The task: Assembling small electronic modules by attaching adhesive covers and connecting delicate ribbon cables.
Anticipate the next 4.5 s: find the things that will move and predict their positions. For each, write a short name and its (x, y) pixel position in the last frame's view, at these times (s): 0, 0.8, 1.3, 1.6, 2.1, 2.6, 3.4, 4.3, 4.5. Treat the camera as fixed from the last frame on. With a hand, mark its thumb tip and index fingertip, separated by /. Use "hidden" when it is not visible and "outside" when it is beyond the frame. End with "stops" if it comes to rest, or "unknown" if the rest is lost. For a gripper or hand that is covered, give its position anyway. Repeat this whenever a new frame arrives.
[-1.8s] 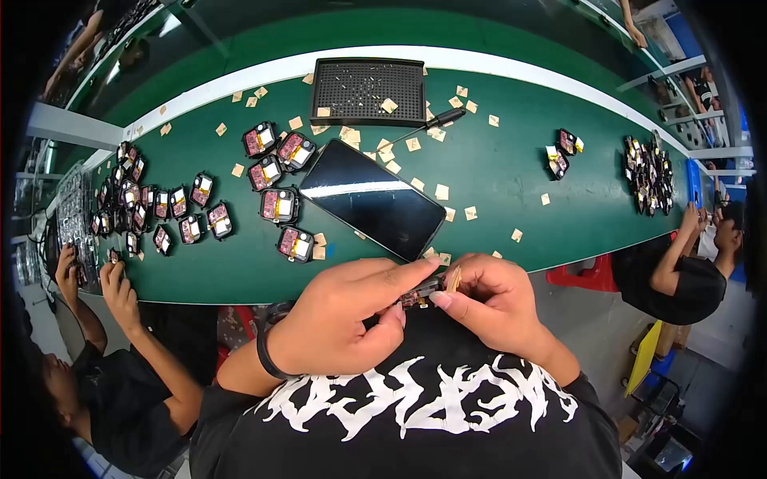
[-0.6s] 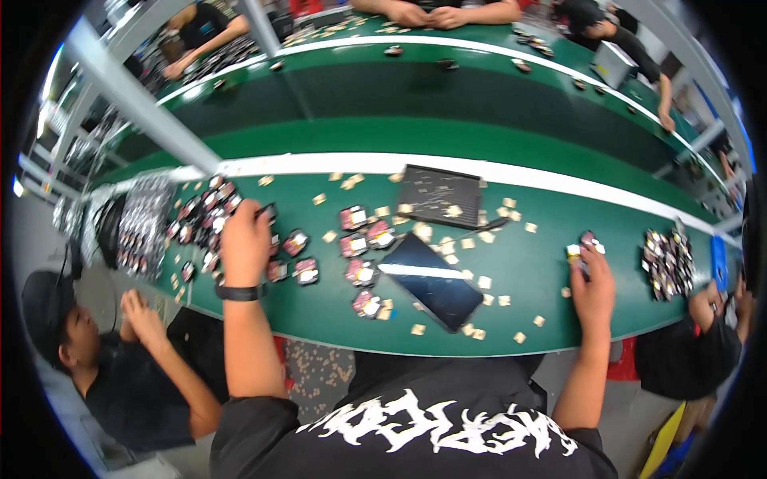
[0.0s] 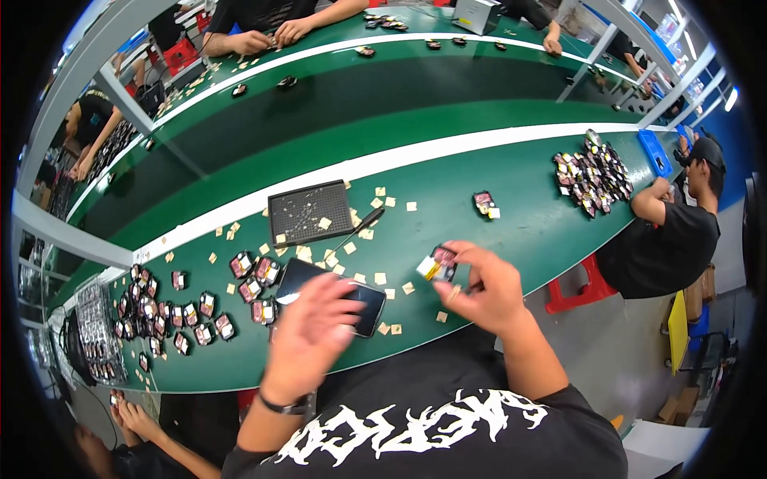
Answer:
black module with pink circuit board: (440, 263) (379, 299) (390, 311) (382, 310) (383, 310) (389, 313) (393, 319) (277, 330) (276, 335)
metal tweezers: hidden (416, 313) (418, 319) (422, 323) (423, 333) (420, 319) hidden hidden hidden
left hand: (346, 323)/(337, 276) (376, 311)/(375, 281) (381, 321)/(388, 298) (376, 317)/(382, 293) (381, 318)/(387, 290) (392, 318)/(394, 300) (396, 332)/(397, 304) (279, 348)/(276, 311) (279, 360)/(269, 317)
right hand: (438, 287)/(454, 255) (418, 323)/(417, 310) (414, 324)/(418, 315) (415, 331)/(415, 322) (406, 334)/(406, 314) (408, 322)/(406, 318) (403, 316)/(407, 312) (496, 205)/(506, 183) (492, 206)/(499, 183)

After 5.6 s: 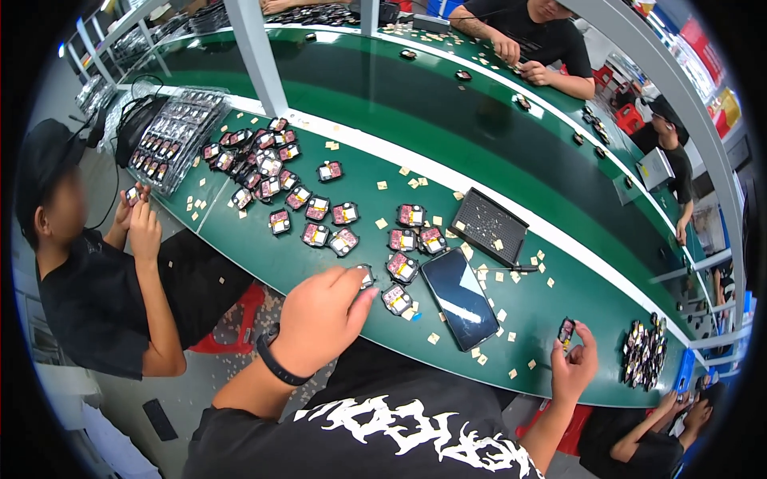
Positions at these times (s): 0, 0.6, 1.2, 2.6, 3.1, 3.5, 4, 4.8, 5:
black module with pink circuit board: (566, 333) (471, 364) (423, 322) (455, 320) (491, 331) (541, 338) (535, 354) (481, 388) (459, 386)
metal tweezers: hidden hidden (461, 352) (467, 343) (485, 356) (518, 364) (514, 372) (507, 387) (498, 388)
left hand: (370, 296)/(362, 281) (415, 350)/(442, 314) (419, 331)/(430, 307) (432, 328)/(447, 313) (466, 329)/(478, 316) (513, 349)/(527, 333) (512, 357)/(519, 346) (463, 386)/(470, 373) (448, 383)/(453, 370)
right hand: (561, 344)/(578, 328) (450, 380)/(484, 362) (460, 366)/(458, 353) (448, 344)/(462, 344) (484, 358)/(496, 359) (515, 361)/(524, 360) (519, 373)/(533, 370) (484, 385)/(489, 374) (462, 389)/(463, 381)

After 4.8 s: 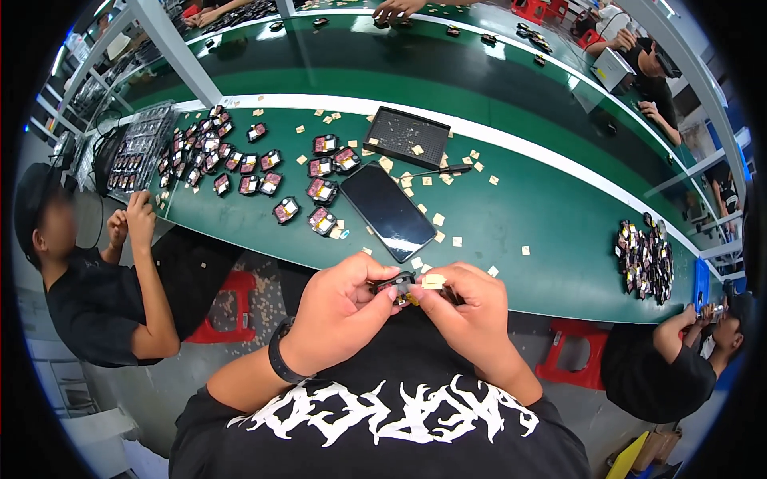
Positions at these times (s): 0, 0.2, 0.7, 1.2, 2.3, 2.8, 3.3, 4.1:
black module with pink circuit board: (398, 287) (376, 286) (367, 279) (447, 265) (531, 265) (509, 256) (472, 235) (422, 230)
metal tweezers: (446, 292) (435, 294) (408, 300) (485, 295) hidden hidden hidden hidden
left hand: (391, 295)/(396, 279) (371, 292)/(373, 276) (363, 287)/(364, 270) (435, 270)/(449, 254) (524, 270)/(536, 256) (507, 261)/(517, 248) (447, 247)/(487, 206) (388, 246)/(438, 201)
right hand: (416, 292)/(420, 279) (394, 300)/(396, 293) (382, 293)/(382, 285) (458, 281)/(458, 273) (534, 268)/(542, 269) (534, 261)/(530, 258) (519, 253)/(502, 257) (469, 272)/(471, 261)

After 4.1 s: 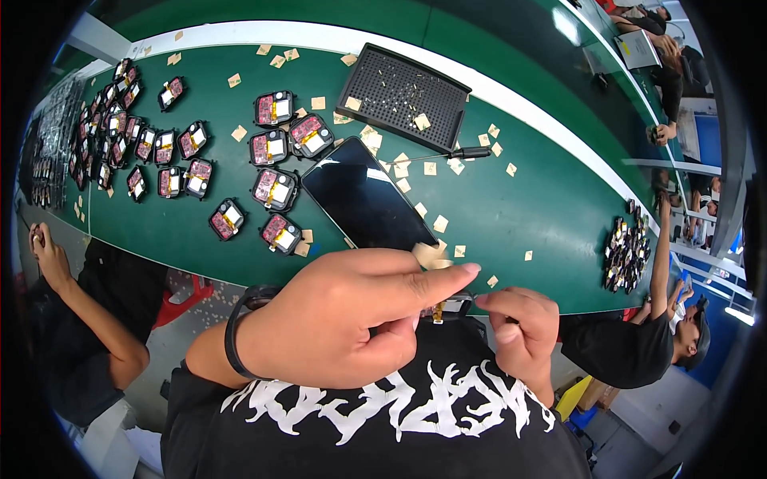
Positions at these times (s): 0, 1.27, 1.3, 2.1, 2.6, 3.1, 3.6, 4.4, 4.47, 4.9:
black module with pink circuit board: (447, 307) (430, 332) (430, 333) (361, 367) (402, 313) (265, 152) (192, 142) hidden hidden hidden
metal tweezers: hidden (421, 347) (421, 348) (486, 408) (531, 314) (541, 267) (511, 227) (519, 239) stops
left hand: (394, 314)/(476, 270) (375, 333)/(454, 301) (376, 333)/(453, 302) (348, 365)/(379, 344) (359, 319)/(402, 260) (239, 176)/(233, 160) (168, 149)/(160, 149) (579, 240)/(610, 200) (594, 231)/(617, 198) (632, 228)/(636, 214)
right hand: (485, 324)/(487, 307) (455, 361)/(454, 347) (454, 363)/(453, 349) (483, 406)/(491, 409) (513, 311)/(523, 301) (534, 267)/(541, 256) (496, 229)/(507, 223) (582, 274)/(623, 265) (584, 274)/(623, 263) (585, 274)/(620, 258)

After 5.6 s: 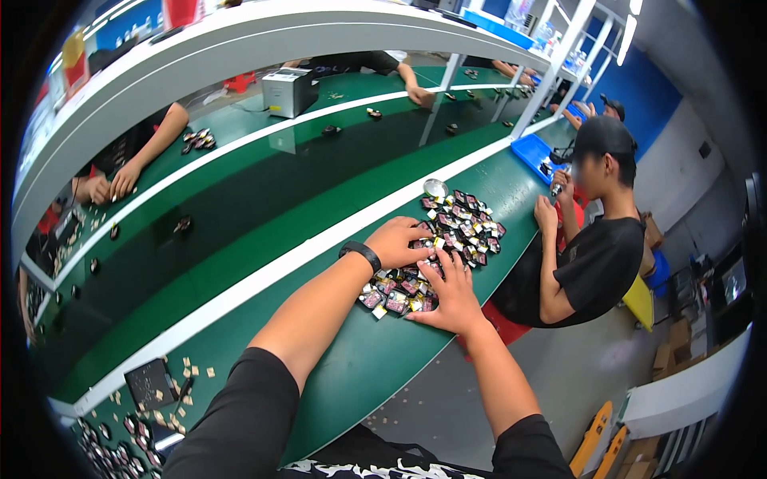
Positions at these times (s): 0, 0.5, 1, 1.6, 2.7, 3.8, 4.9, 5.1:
metal tweezers: (266, 398) (266, 398) (266, 398) (266, 398) (266, 398) (266, 398) outside outside
heap of black and pink modules: (404, 280) (380, 301) (344, 328) (287, 363) (253, 372) stops
black module with pink circuit board: hidden hidden hidden hidden hidden outside (194, 446) (195, 445)
left hand: (430, 253)/(428, 235) (403, 266)/(404, 253) (362, 290)/(362, 274) (297, 322)/(296, 302) outside outside (193, 452)/(183, 426) (196, 452)/(186, 425)
right hand: (410, 317)/(420, 265) (390, 335)/(395, 279) (363, 360)/(353, 307) (318, 392)/(294, 342) (307, 318)/(312, 297) outside/(248, 473) outside outside

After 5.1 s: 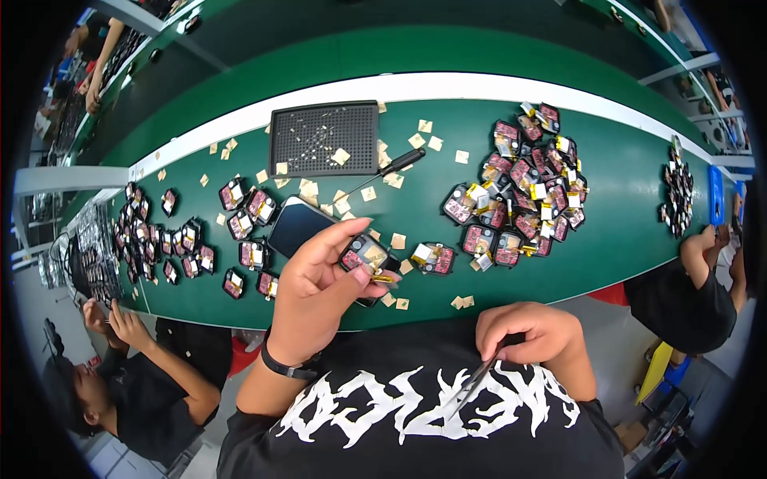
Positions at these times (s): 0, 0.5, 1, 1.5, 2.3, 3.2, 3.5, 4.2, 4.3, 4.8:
metal tweezers: (473, 386) (450, 308) (420, 294) (421, 302) (444, 322) (448, 294) (446, 283) (442, 256) (434, 246) (468, 294)
black module with pink circuit board: (367, 259) (372, 271) (388, 289) (385, 296) (391, 291) (413, 277) (411, 282) (401, 284) (399, 279) (362, 272)
left hand: (364, 270)/(364, 220) (376, 282)/(369, 240) (381, 302)/(391, 253) (376, 316)/(396, 265) (390, 307)/(402, 255) (404, 294)/(422, 245) (404, 298)/(419, 247) (398, 298)/(411, 245) (398, 292)/(409, 239) (362, 285)/(367, 239)
right hand: (495, 357)/(476, 358) (462, 326)/(448, 315) (429, 308)/(435, 301) (427, 317)/(432, 307) (426, 317)/(425, 294) (425, 292)/(425, 280) (423, 283)/(432, 282) (412, 280)/(432, 274) (411, 285)/(421, 274) (470, 295)/(473, 272)

